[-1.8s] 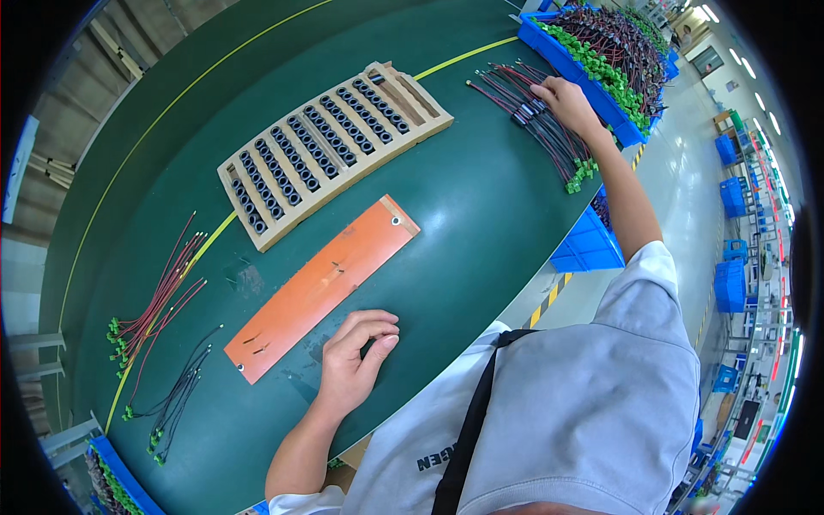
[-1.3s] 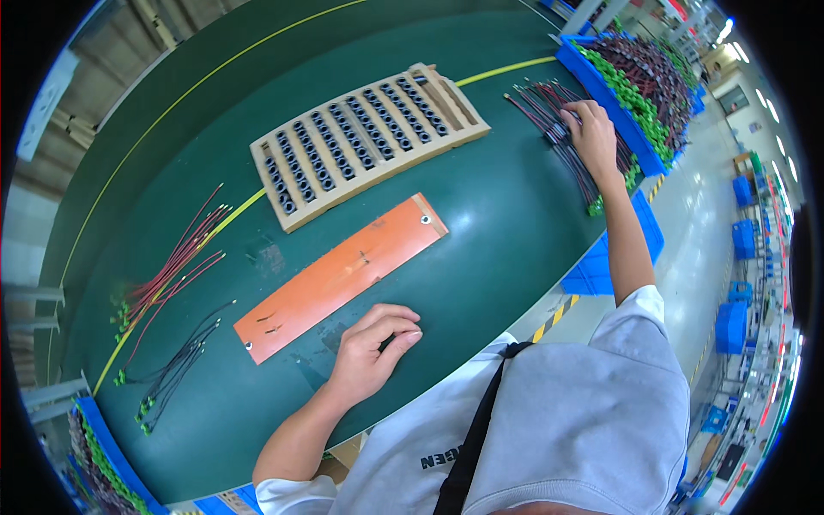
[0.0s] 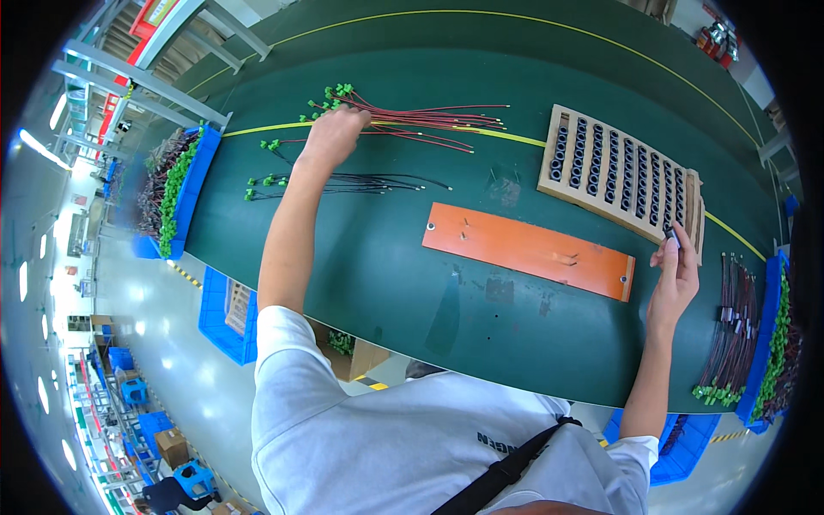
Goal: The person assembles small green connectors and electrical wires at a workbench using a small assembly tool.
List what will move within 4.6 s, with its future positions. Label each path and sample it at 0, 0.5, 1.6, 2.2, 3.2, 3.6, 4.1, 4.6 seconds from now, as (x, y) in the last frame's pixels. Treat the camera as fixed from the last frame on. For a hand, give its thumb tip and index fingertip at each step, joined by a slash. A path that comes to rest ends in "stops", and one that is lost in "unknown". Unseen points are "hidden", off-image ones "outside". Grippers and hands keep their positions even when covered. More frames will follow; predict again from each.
black ferrite ring core: (671, 234) (664, 230) (656, 230) (660, 228) (602, 232) (608, 241) (581, 252) (575, 257)
red wire with green connector: (371, 131) (362, 131) (317, 159) (191, 139) (508, 262) (501, 250) (506, 253) (501, 263)
black wire with green connector: (345, 176) (345, 176) (309, 171) (193, 143) (507, 265) (501, 253) (505, 256) (500, 266)
left hand: (355, 129)/(363, 122) (357, 128)/(359, 120) (331, 169)/(334, 162) (187, 127)/(186, 118) (553, 272)/(548, 286) (546, 259)/(543, 267) (553, 263)/(550, 272) (566, 262)/(564, 275)
right hand: (670, 242)/(673, 224) (667, 237)/(666, 220) (658, 237)/(657, 219) (662, 235)/(658, 217) (614, 237)/(595, 222) (620, 239)/(603, 230) (590, 252)/(580, 233) (593, 250)/(569, 240)

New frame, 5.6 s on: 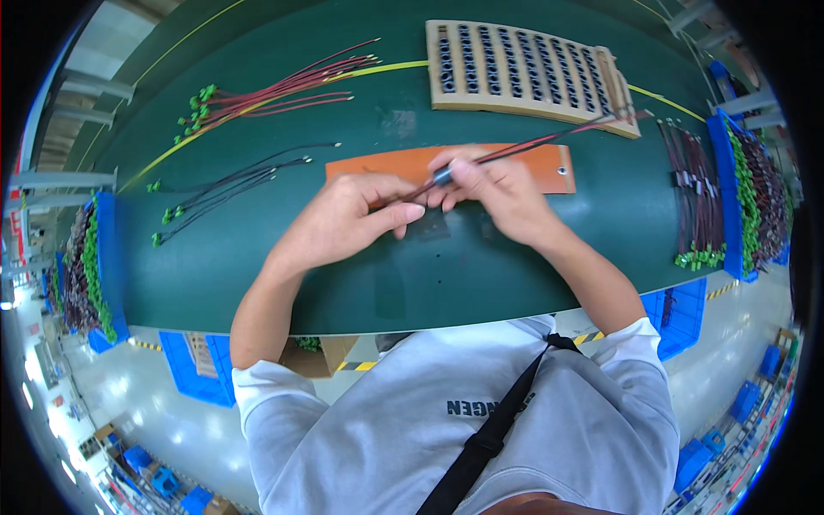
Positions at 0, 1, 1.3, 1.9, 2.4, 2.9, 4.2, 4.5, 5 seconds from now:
black ferrite ring core: (443, 175) (445, 172) (444, 163) (444, 161) (444, 160) (444, 159) (437, 172) stops
red wire with green connector: (474, 162) (453, 168) (469, 158) (468, 155) (467, 154) (469, 154) (459, 148) (436, 141) (406, 151)
black wire with green connector: (474, 161) (458, 166) (475, 159) (471, 156) (470, 154) (469, 156) (462, 149) (438, 144) (408, 154)
left hand: (412, 213)/(418, 200) (355, 192)/(359, 173) (353, 174)/(356, 160) (367, 199)/(359, 174) (353, 191)/(357, 170) (362, 196)/(364, 181) (373, 187)/(374, 154) (428, 199)/(462, 176) (340, 138)/(358, 106)
right hand: (458, 164)/(431, 171) (465, 153)/(430, 164) (461, 149)/(432, 155) (463, 146)/(432, 151) (461, 146)/(433, 148) (460, 149)/(437, 142) (432, 156)/(419, 165) (423, 169)/(421, 171) (419, 172)/(416, 177)

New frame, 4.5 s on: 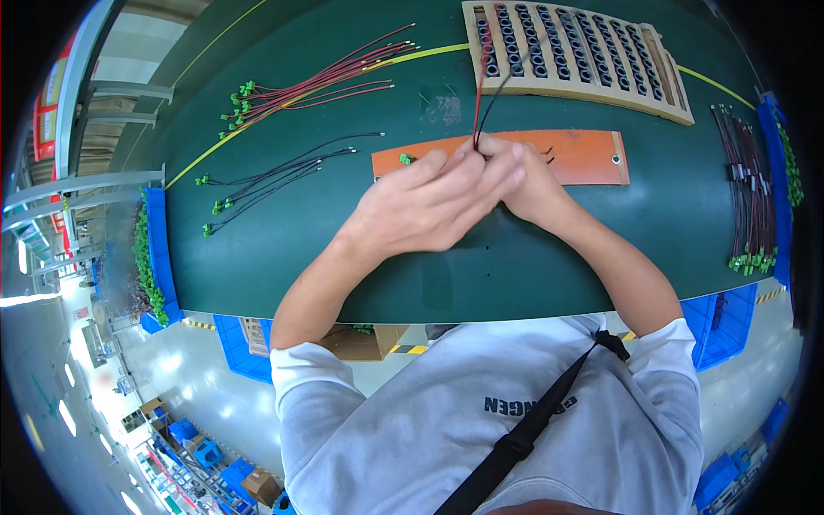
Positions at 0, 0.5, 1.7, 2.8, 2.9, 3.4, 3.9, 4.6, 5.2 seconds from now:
black ferrite ring core: (479, 162) (477, 164) (480, 158) (477, 152) (476, 152) (471, 153) (480, 172) (490, 173) (486, 178)
red wire with green connector: (478, 129) (448, 140) (443, 95) (457, 122) (456, 122) (447, 114) (474, 168) (485, 172) (484, 176)
black wire with green connector: (480, 133) (451, 143) (444, 95) (454, 127) (453, 127) (443, 120) (474, 175) (485, 176) (484, 181)
left hand: (473, 190)/(505, 166) (380, 130)/(394, 97) (431, 154)/(421, 146) (439, 183)/(431, 187) (441, 183)/(434, 187) (461, 168)/(454, 168) (486, 179)/(483, 161) (521, 169)/(527, 167) (518, 173)/(523, 173)
right hand: (467, 158)/(465, 160) (463, 162)/(461, 167) (478, 134)/(471, 151) (481, 135)/(470, 140) (480, 135)/(470, 138) (484, 136)/(479, 129) (564, 139)/(560, 136) (547, 148)/(547, 146) (547, 139)/(548, 164)

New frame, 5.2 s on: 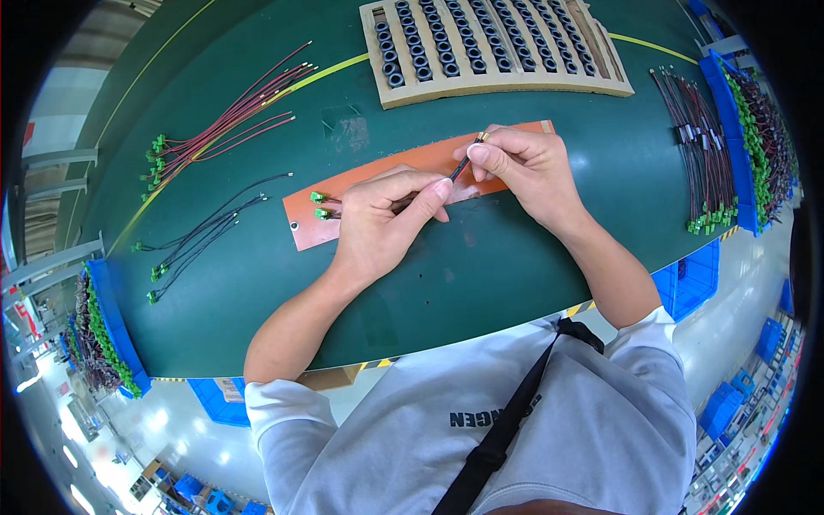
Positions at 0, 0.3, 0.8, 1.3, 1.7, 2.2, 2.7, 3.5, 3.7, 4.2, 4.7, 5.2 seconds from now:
black ferrite ring core: (407, 202) (415, 194) (420, 185) (423, 180) (435, 174) (453, 170) (451, 173) (448, 174) (448, 173) stops
red wire with green connector: (403, 201) (411, 191) (417, 175) (420, 172) (432, 167) (446, 168) (445, 172) (448, 172) (448, 171) (520, 146) (446, 168) (443, 165)
black wire with green connector: (404, 206) (412, 198) (417, 189) (419, 184) (431, 179) (445, 174) (444, 177) (448, 176) (447, 175) (520, 148) (447, 172) (443, 170)
left hand: (440, 190)/(447, 187) (405, 160)/(412, 152) (416, 196)/(407, 191) (416, 190)/(402, 183) (431, 180)/(418, 163) (456, 175)/(443, 151) (453, 177)/(443, 156) (512, 156)/(496, 164) (512, 147)/(503, 154) (518, 151)/(509, 160) (456, 177)/(455, 145) (453, 180)/(453, 158)
right hand: (468, 147)/(473, 172) (478, 141)/(489, 153) (496, 151)/(504, 150) (494, 157)/(508, 160) (509, 153)/(526, 159) (517, 143)/(535, 150) (517, 145)/(533, 153) (533, 142)/(546, 155) (531, 138)/(540, 146) (519, 139)/(533, 153) (519, 134)/(529, 144) (515, 131)/(531, 141)

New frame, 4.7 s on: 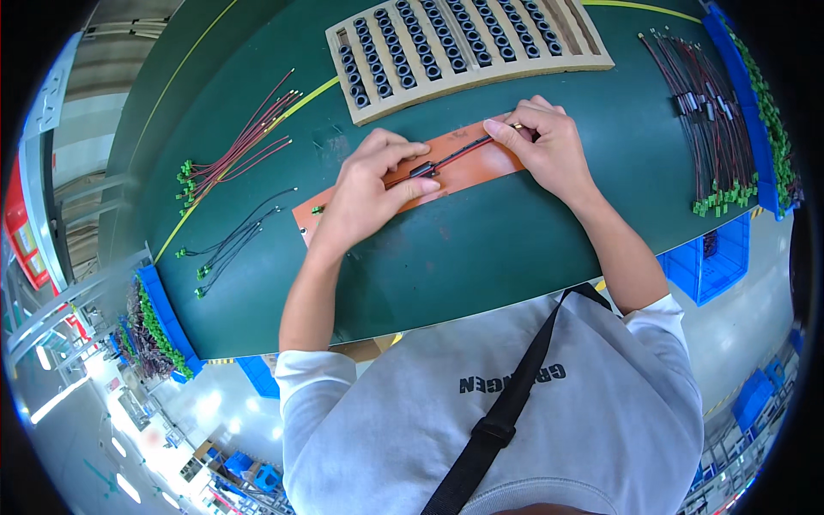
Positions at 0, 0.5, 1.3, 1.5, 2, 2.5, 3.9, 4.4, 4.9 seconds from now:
left hand: (428, 178)/(425, 148) (429, 179)/(428, 159) (428, 176)/(429, 159) (431, 178)/(433, 153) (433, 179)/(428, 161) (402, 180)/(397, 165) (422, 186)/(425, 156) stops
right hand: (488, 128)/(503, 134) (485, 125)/(507, 130) (486, 125)/(509, 132) (490, 124)/(510, 131) (493, 125)/(512, 132) (441, 177)/(446, 134) (483, 120)/(483, 87) (471, 107)/(455, 123) (474, 110)/(460, 128)

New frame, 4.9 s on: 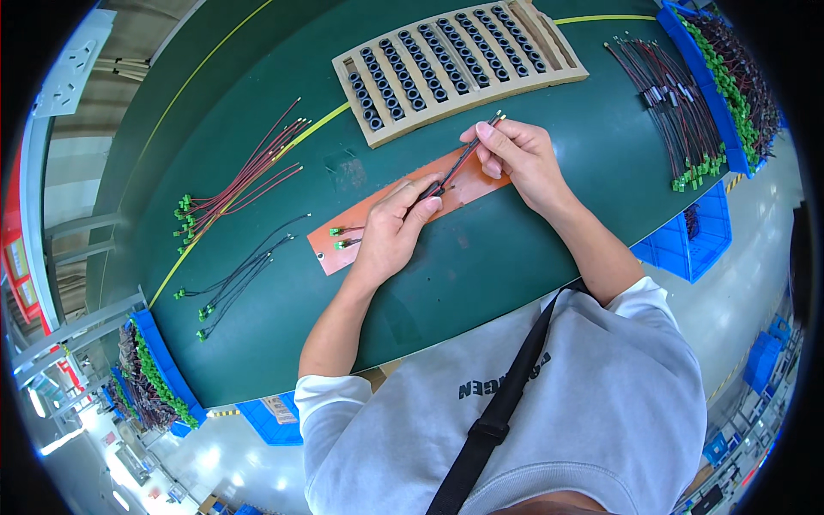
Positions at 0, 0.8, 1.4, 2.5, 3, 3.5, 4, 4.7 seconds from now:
black ferrite ring core: (431, 192) (433, 195) (435, 196) (430, 172) (438, 172) (391, 163) (444, 227) (411, 231)
red wire with green connector: (429, 192) (429, 195) (431, 197) (419, 181) (422, 184) (382, 183) (443, 231) (413, 235)
black wire with green connector: (430, 196) (430, 199) (432, 200) (421, 184) (423, 186) (380, 184) (440, 230) (410, 236)
left hand: (436, 201)/(437, 176) (438, 204)/(440, 182) (444, 205)/(443, 184) (420, 198)/(418, 194) (414, 198)/(415, 191) (371, 207)/(378, 196) (445, 229)/(449, 205) (414, 236)/(401, 219)
right hand: (481, 126)/(467, 144) (484, 132)/(468, 149) (484, 137)/(467, 156) (440, 186)/(439, 163) (445, 187)/(442, 164) (493, 98)/(492, 69) (449, 163)/(429, 190) (431, 252)/(410, 193)

